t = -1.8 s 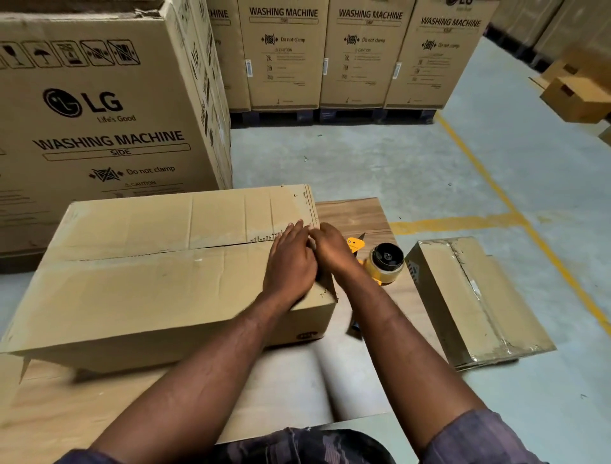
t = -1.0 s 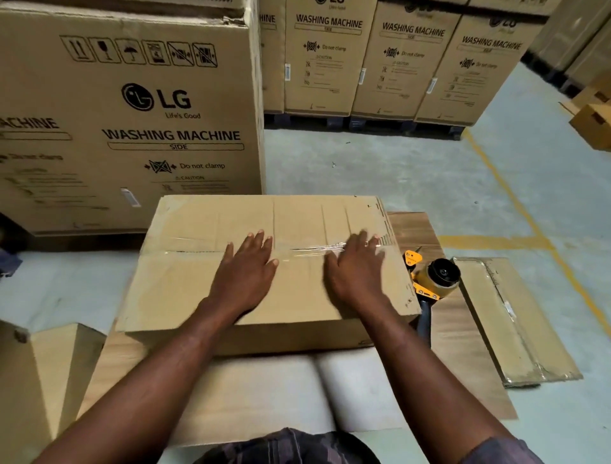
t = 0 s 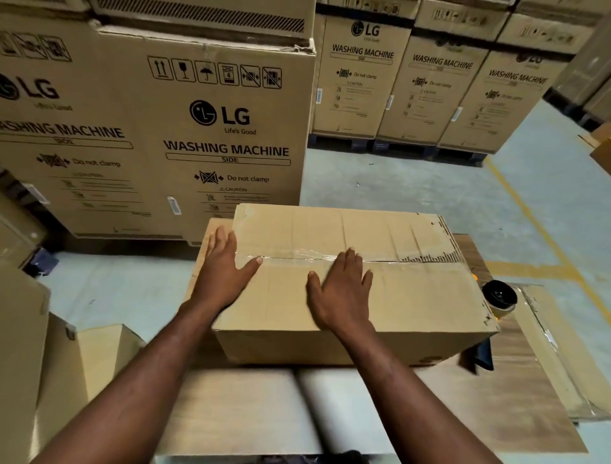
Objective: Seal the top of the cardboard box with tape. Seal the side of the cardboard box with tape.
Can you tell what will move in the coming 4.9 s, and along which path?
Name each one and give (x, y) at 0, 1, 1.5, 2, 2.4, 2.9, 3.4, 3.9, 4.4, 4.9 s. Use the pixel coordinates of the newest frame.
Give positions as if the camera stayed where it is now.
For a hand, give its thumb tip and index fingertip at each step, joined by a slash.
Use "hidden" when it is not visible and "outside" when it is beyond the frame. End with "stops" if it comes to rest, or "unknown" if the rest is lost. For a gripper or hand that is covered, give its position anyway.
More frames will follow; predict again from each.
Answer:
large brown cardboard box: (351, 279) (333, 254) (325, 246) (343, 246) (362, 252) (361, 259) stops
yellow and black tape dispenser: (491, 308) (491, 308) (491, 308) (491, 308) (491, 308) (479, 308) (469, 318) (466, 342) (506, 277) (452, 246)
left hand: (258, 257)/(237, 231) (241, 256)/(236, 231) (281, 308)/(282, 275) (322, 316)/(325, 293) (361, 338)/(358, 309) (487, 365)/(495, 350) (497, 363)/(494, 352) (457, 326)/(463, 336) (504, 283)/(510, 281) (435, 281)/(463, 290)
right hand: (316, 272)/(346, 252) (232, 289)/(258, 252) (314, 320)/(299, 265) (345, 316)/(344, 286) (379, 331)/(378, 295) (492, 348)/(490, 336) (494, 327)/(483, 346) (479, 339)/(479, 357) (536, 297)/(534, 312) (504, 297)/(512, 289)

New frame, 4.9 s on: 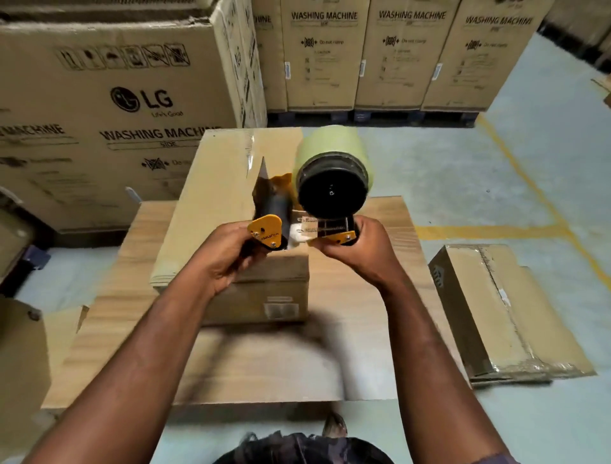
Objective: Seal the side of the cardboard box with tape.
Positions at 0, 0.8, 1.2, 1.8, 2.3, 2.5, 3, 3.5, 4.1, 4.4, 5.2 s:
yellow and black tape dispenser: (313, 203) (194, 245) (204, 245) (199, 245) (198, 251) (213, 256) (247, 258) (316, 259) (353, 267) (360, 269) (360, 292)
left hand: (262, 235)/(271, 240) (131, 273)/(136, 283) (151, 273)/(155, 281) (163, 299)/(167, 293) (160, 283)/(157, 266) (153, 273)/(152, 266) (222, 312)/(212, 272) (249, 304)/(245, 265) (297, 304)/(283, 262) (300, 310)/(299, 264) (301, 310)/(299, 266)
right hand: (312, 244)/(324, 236) (190, 278)/(220, 263) (204, 277)/(225, 268) (203, 276)/(228, 267) (203, 285)/(223, 269) (224, 288)/(234, 273) (262, 289)/(270, 273) (324, 292)/(328, 278) (353, 301)/(358, 288) (357, 303)/(362, 289) (360, 314)/(378, 325)

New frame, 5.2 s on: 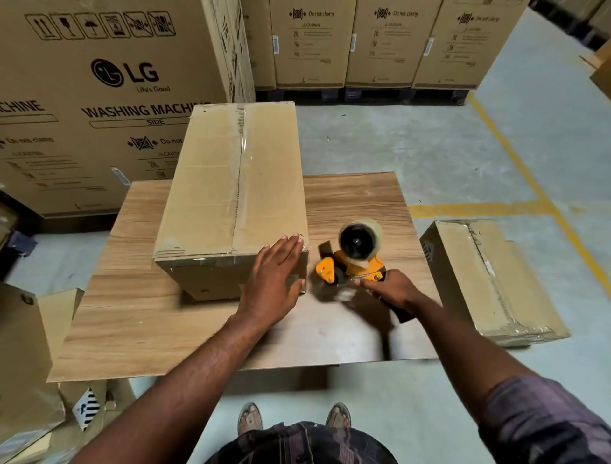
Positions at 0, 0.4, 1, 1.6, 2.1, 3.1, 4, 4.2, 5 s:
yellow and black tape dispenser: (356, 263) (369, 271) stops
left hand: (301, 279)/(298, 237) (305, 277)/(299, 235) (290, 272)/(301, 238) (292, 252)/(300, 241) (290, 255)/(298, 237) (252, 259)/(253, 245) (185, 271)/(197, 248) (181, 261)/(180, 243) (166, 283)/(149, 263)
right hand: (356, 283)/(373, 293) (363, 260)/(349, 281) (303, 258)/(307, 247) (306, 247)/(308, 227) (298, 253)/(300, 228) (286, 257)/(272, 244) (239, 266)/(237, 235) (207, 261)/(216, 235) (150, 261)/(165, 236)

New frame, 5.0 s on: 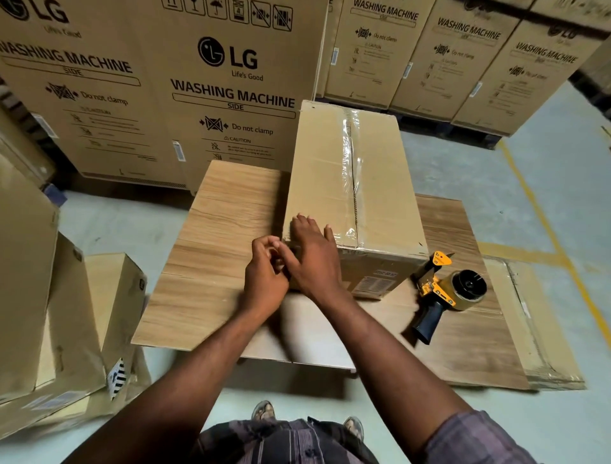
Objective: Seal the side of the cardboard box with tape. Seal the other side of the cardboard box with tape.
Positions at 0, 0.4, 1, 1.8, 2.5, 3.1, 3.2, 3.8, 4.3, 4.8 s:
large brown cardboard box: (353, 201) (353, 201) (353, 201) (306, 212) (317, 230) (317, 206) (318, 206) (327, 195) (332, 193) (349, 198)
left hand: (286, 267)/(277, 244) (289, 274)/(274, 232) (280, 260)/(278, 223) (374, 301)/(367, 261) (371, 276)/(368, 247) (325, 245)/(321, 209) (312, 239)/(309, 202) (327, 254)/(314, 225) (305, 238)/(297, 213) (333, 259)/(336, 230)
right hand: (281, 242)/(293, 221) (290, 262)/(294, 225) (350, 247)/(382, 228) (403, 214)/(409, 216) (402, 279)/(400, 249) (408, 225)/(424, 203) (398, 220)/(416, 204) (342, 207)/(365, 195) (316, 260)/(322, 227) (392, 267)/(372, 229)

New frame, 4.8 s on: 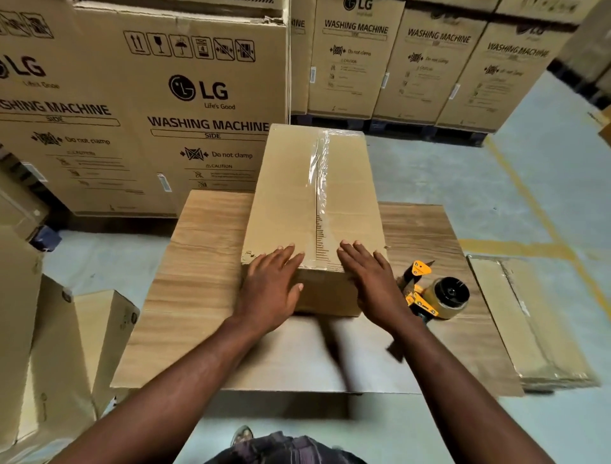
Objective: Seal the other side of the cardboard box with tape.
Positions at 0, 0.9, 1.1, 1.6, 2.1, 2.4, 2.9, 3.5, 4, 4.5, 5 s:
yellow and black tape dispenser: (430, 299) (428, 300) (427, 302) (438, 290) (467, 235) (432, 223) (336, 230) (294, 236) (297, 240) (296, 241) (348, 250)
left hand: (300, 284)/(302, 253) (413, 340)/(410, 327) (418, 345)/(416, 337) (413, 290)/(419, 295) (430, 238)/(445, 245) (381, 239)/(403, 258) (291, 257)/(300, 262) (235, 254)/(232, 263) (237, 262)/(240, 284) (249, 253)/(247, 243) (253, 258)/(265, 248)
right hand: (364, 284)/(340, 248) (420, 308)/(405, 315) (422, 302)/(410, 313) (437, 289)/(425, 302) (468, 259)/(460, 276) (438, 267)/(441, 270) (357, 269)/(371, 257) (314, 266)/(330, 249) (315, 267)/(331, 253) (316, 272)/(336, 260) (367, 284)/(373, 269)

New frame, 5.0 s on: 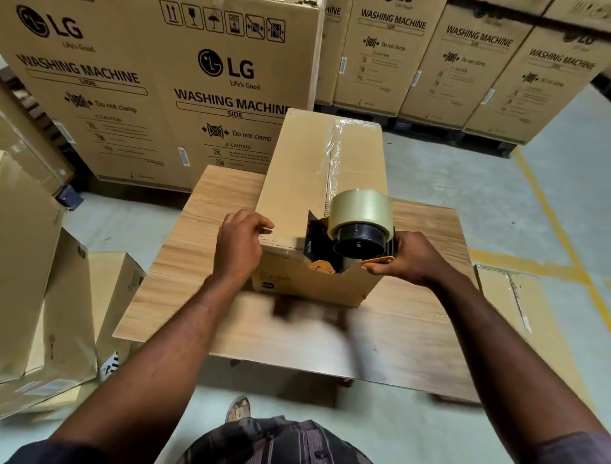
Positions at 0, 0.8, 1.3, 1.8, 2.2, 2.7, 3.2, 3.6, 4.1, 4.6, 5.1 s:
yellow and black tape dispenser: (351, 236) (420, 253) (435, 259) (446, 274) (446, 284) (435, 281) (433, 313) (434, 308) stops
left hand: (257, 231)/(270, 223) (318, 273)/(316, 231) (355, 284)/(363, 245) (380, 287)/(389, 245) (375, 285)/(385, 248) (380, 288)/(385, 246) (377, 290)/(385, 247) (378, 289)/(386, 246) (371, 290)/(385, 250) (379, 280)/(383, 252) (388, 261)/(382, 256)
right hand: (365, 270)/(373, 257) (412, 288)/(421, 280) (417, 291)/(425, 283) (428, 305)/(435, 295) (436, 314)/(443, 307) (424, 312)/(434, 313) (412, 316)/(407, 334) (403, 312)/(403, 323) (374, 277)/(382, 265) (385, 274)/(383, 265) (398, 269)/(401, 256)

